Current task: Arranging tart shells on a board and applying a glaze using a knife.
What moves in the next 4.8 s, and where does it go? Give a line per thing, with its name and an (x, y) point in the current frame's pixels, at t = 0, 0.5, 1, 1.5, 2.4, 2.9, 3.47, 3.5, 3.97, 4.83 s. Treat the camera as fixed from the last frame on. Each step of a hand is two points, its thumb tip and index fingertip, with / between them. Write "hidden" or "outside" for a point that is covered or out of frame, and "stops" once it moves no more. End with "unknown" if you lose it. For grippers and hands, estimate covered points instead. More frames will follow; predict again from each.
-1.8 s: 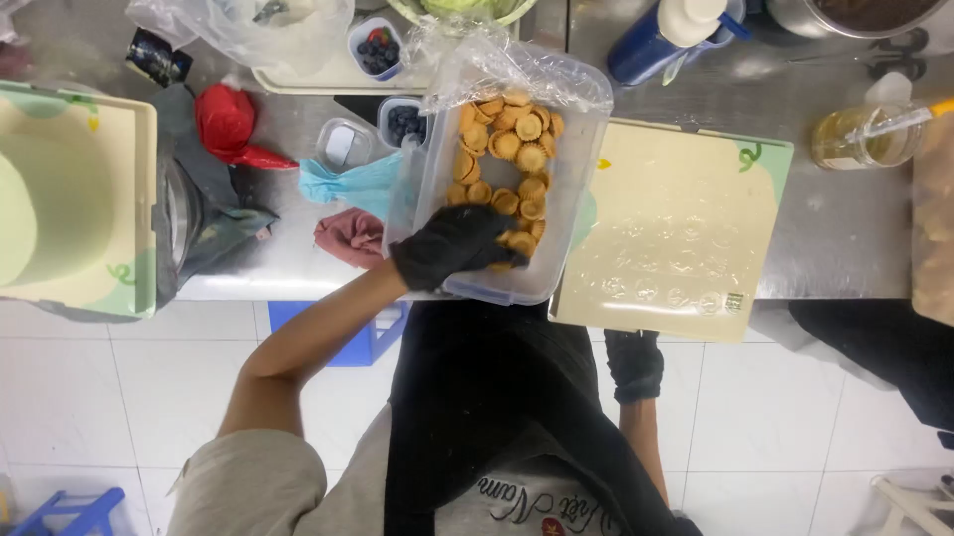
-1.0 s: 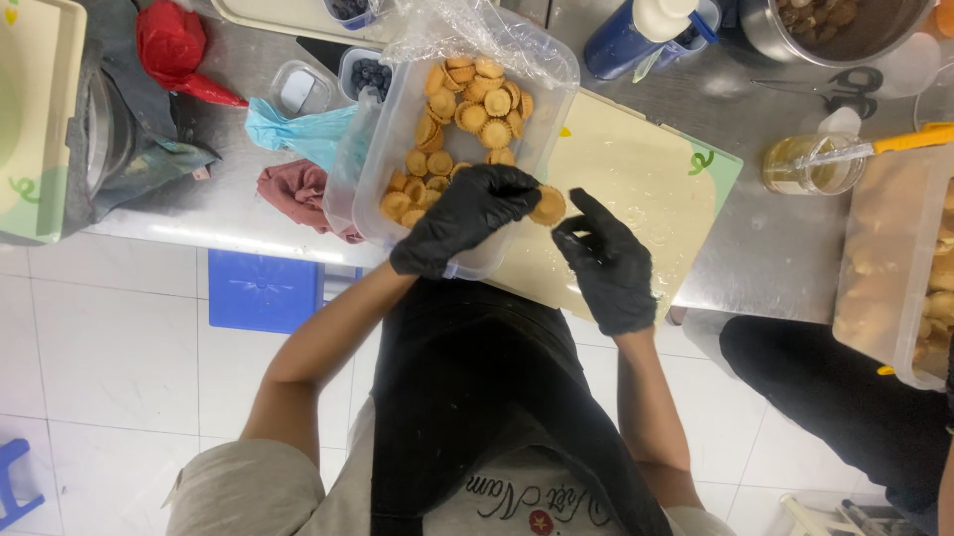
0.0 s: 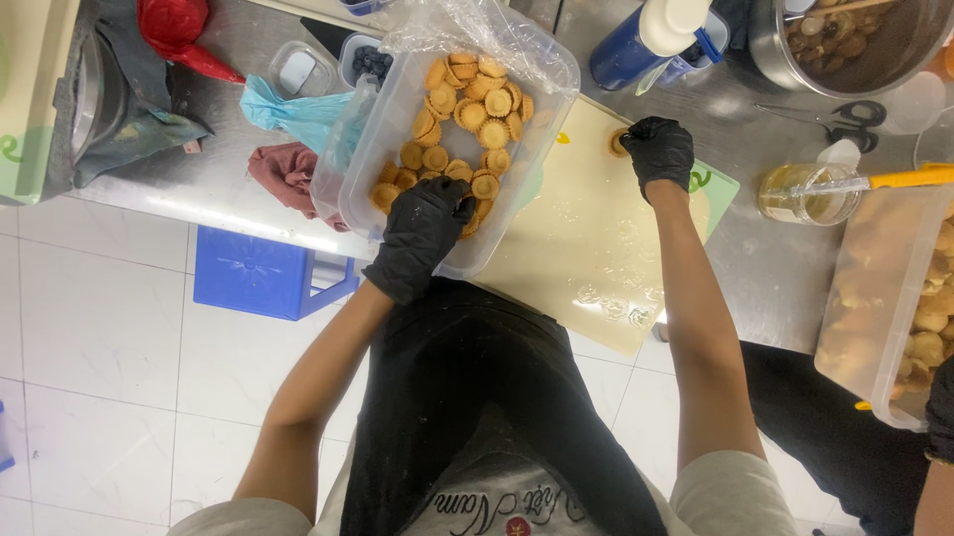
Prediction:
yellow-handled knife: (875, 180) (875, 180) (875, 180) (875, 180) (810, 244) (814, 308) (802, 332) (802, 331) (794, 327) (768, 307)
glass jar of glaze: (806, 194) (806, 194) (806, 194) (806, 194) (765, 212) (773, 253) (793, 260) (795, 260) (789, 259) (742, 253)
golden tart shell: (622, 141) (618, 134) (628, 137) (587, 224) (551, 226) (560, 217) (758, 249) (756, 249) (782, 269) (620, 131)
left hand: (472, 204)/(466, 190) (471, 202)/(463, 190) (476, 204)/(468, 188) (576, 237)/(585, 223) (564, 241)/(563, 225) (576, 233)/(572, 217) (780, 251)/(764, 258) (782, 252)/(764, 258) (798, 270)/(793, 268) (615, 152)/(627, 137)
right hand: (622, 138)/(630, 132) (610, 143)/(618, 135) (625, 154)/(626, 138) (613, 232)/(607, 216) (797, 266)/(803, 250) (802, 317)/(785, 314) (747, 343)/(770, 333) (748, 342)/(771, 331) (754, 331)/(756, 323) (762, 317)/(749, 316)

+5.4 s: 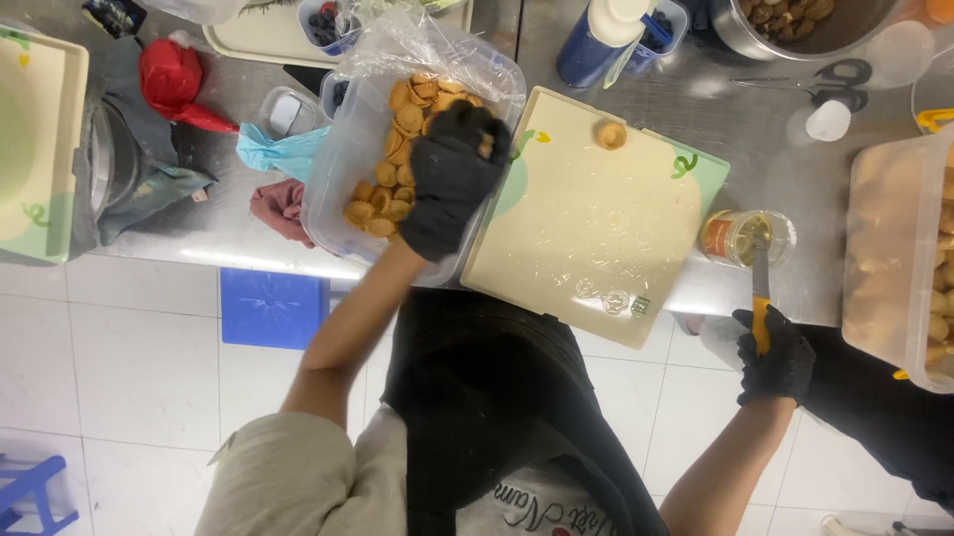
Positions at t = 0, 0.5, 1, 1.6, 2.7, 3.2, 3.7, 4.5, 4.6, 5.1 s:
yellow-handled knife: (760, 298) (768, 309) (769, 306) (788, 308) (762, 299) (765, 300) (760, 295) (779, 302) (766, 303) (679, 276)
golden tart shell: hidden hidden (483, 115) (785, 218) (588, 129) (586, 133) (594, 133) stops
golden tart shell: hidden hidden hidden hidden hidden hidden hidden (723, 221) (729, 215) (634, 209)
left hand: (513, 143)/(505, 137) (466, 156)/(472, 135) (483, 141)/(483, 119) (776, 223)/(780, 204) (580, 156)/(599, 140) (582, 169)/(596, 143) (472, 146)/(476, 135) (714, 228)/(710, 228) (722, 225)/(717, 225) (627, 218)/(628, 217)
right hand: (769, 311)/(756, 310) (771, 332)/(757, 312) (764, 331)/(750, 305) (756, 333)/(772, 322) (756, 319)/(763, 302) (763, 319)/(766, 303) (769, 317)/(756, 314) (773, 333)/(770, 311) (757, 334)/(763, 310) (664, 304)/(679, 293)

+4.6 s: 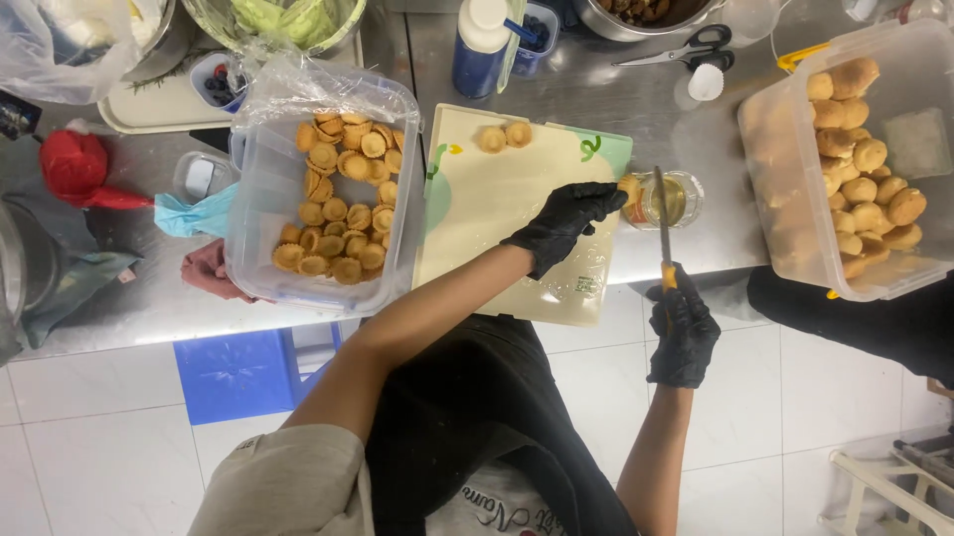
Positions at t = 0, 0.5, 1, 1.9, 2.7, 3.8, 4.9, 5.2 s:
yellow-handled knife: (668, 262) (587, 253) (557, 251) (561, 262) (559, 267) (575, 272) stops
golden tart shell: (628, 189) (546, 201) (498, 203) (464, 146) (472, 154) stops
golden tart shell: hidden hidden hidden hidden hidden (533, 194) (459, 167) (459, 169)
left hand: (621, 199)/(621, 201) (540, 211)/(543, 210) (493, 227)/(496, 220) (482, 173)/(476, 153) (392, 218)/(388, 208) (514, 215)/(520, 205) (467, 183)/(458, 179) (470, 191)/(458, 176)
right hand: (677, 292)/(679, 269) (589, 284)/(600, 270) (571, 271)/(564, 259) (572, 284)/(571, 267) (578, 283)/(567, 276) (594, 294)/(587, 282) stops

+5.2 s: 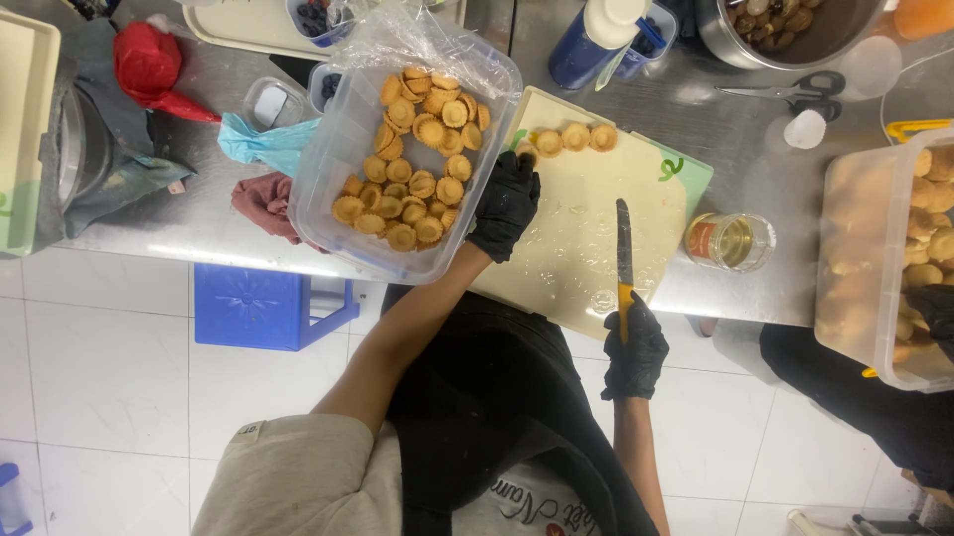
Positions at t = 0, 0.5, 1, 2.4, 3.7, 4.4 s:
yellow-handled knife: (625, 283) (622, 282) (624, 281) (592, 268) (616, 270) (594, 268)
golden tart shell: hidden hidden hidden (560, 181) (516, 176) (515, 176)
left hand: (533, 178)/(526, 160) (542, 183)/(526, 159) (441, 137)/(429, 127) (527, 194)/(540, 174) (519, 209)/(526, 193) (531, 226)/(533, 188)
right hand: (637, 307)/(628, 295) (633, 306)/(625, 293) (637, 304)/(625, 291) (587, 309)/(606, 278) (622, 298)/(623, 275) (601, 295)/(602, 272)

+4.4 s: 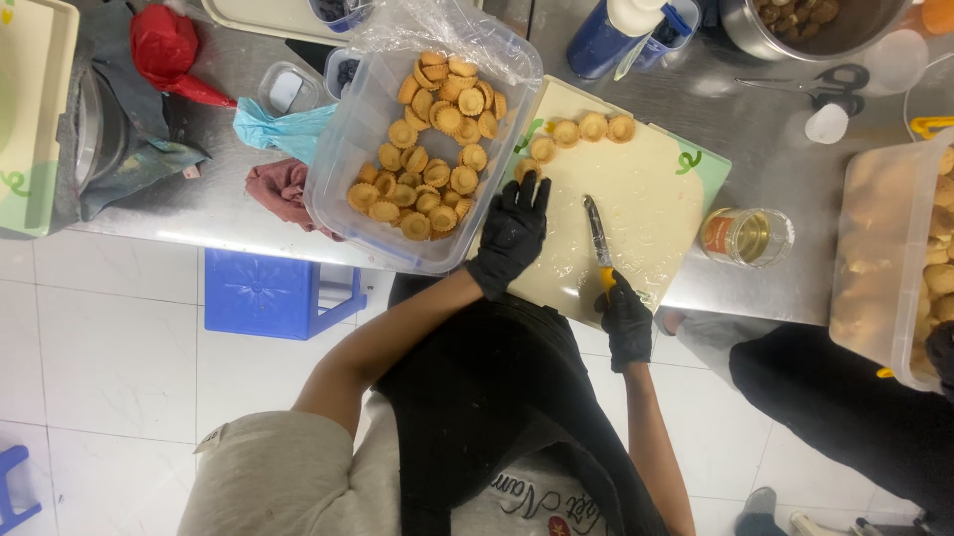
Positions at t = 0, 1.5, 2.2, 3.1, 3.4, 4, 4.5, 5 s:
yellow-handled knife: (605, 266) (636, 291) (645, 280) (632, 280) (634, 279) (637, 278) (630, 274) (628, 285)
golden tart shell: hidden (589, 195) (520, 209) (522, 197) (521, 198) (517, 201) stops
left hand: (543, 223)/(547, 184) (584, 227)/(592, 171) (510, 241)/(532, 211) (531, 234)/(526, 201) (533, 210)/(537, 174) (517, 208)/(533, 177) (433, 135)/(432, 133) (450, 119)/(454, 94)
right hand: (612, 294)/(613, 271) (636, 332)/(649, 308) (644, 312)/(658, 285) (634, 310)/(642, 286) (635, 309)/(643, 285) (638, 308)/(644, 285) (646, 300)/(634, 280) (645, 313)/(620, 288)

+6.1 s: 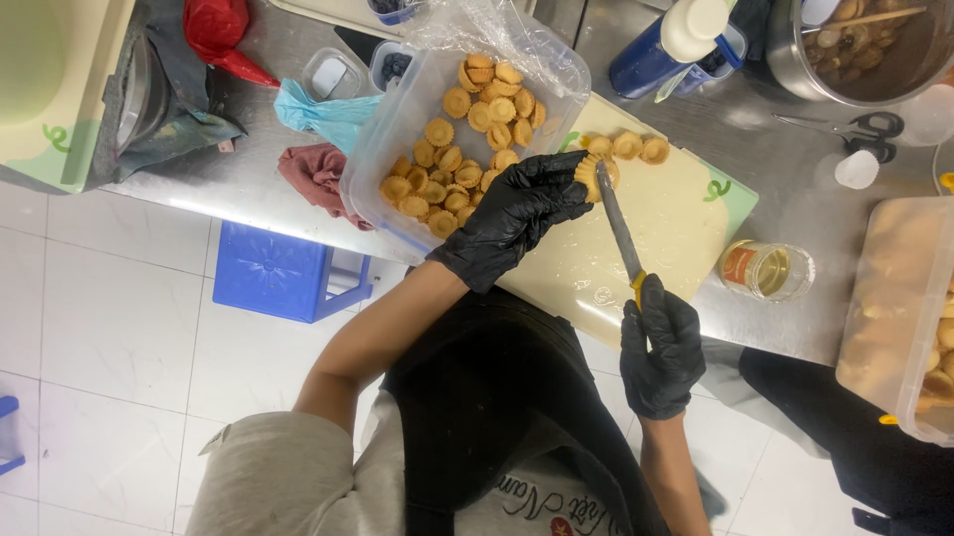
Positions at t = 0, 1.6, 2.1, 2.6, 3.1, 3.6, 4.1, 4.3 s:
yellow-handled knife: (637, 274) (673, 295) (670, 292) (649, 286) (630, 288) (602, 282) (624, 285) (642, 295)
golden tart shell: (596, 177) (532, 226) (539, 233) (539, 233) (539, 233) hidden hidden hidden
golden tart shell: hidden hidden hidden (518, 157) (554, 204) (556, 195) (559, 201) (584, 207)
left hand: (568, 187)/(578, 161) (523, 244)/(533, 233) (485, 156)/(478, 137) (513, 164)/(508, 161) (536, 214)/(541, 209) (534, 204)/(537, 198) (541, 208)/(546, 204) (565, 212)/(570, 215)
right hand: (631, 313)/(647, 292) (665, 326)/(686, 302) (668, 321)/(681, 297) (646, 313)/(655, 292) (624, 313)/(634, 291) (605, 304)/(615, 284) (634, 307)/(625, 291) (644, 329)/(648, 300)

